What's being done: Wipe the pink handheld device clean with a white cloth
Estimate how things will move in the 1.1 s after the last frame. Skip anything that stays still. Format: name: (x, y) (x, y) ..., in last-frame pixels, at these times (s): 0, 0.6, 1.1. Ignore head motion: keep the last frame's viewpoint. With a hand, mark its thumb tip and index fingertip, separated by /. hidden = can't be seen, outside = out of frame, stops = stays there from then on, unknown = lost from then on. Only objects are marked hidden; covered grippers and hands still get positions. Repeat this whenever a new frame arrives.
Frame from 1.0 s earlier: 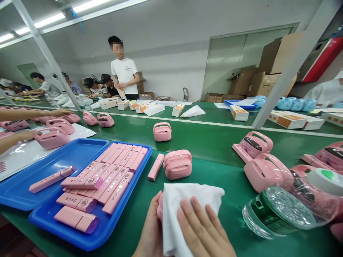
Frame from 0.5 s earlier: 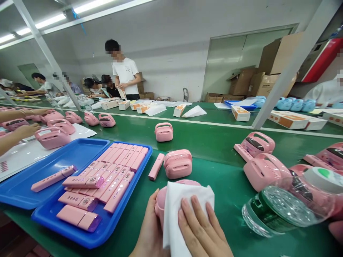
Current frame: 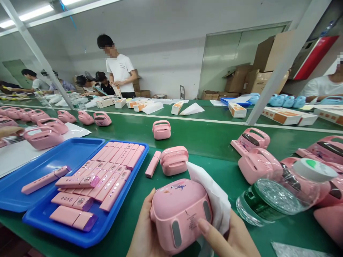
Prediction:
white cloth: (196, 202) (212, 198) (212, 197)
left hand: (164, 189)/(180, 186) (163, 189)/(168, 181) (163, 193)/(169, 183)

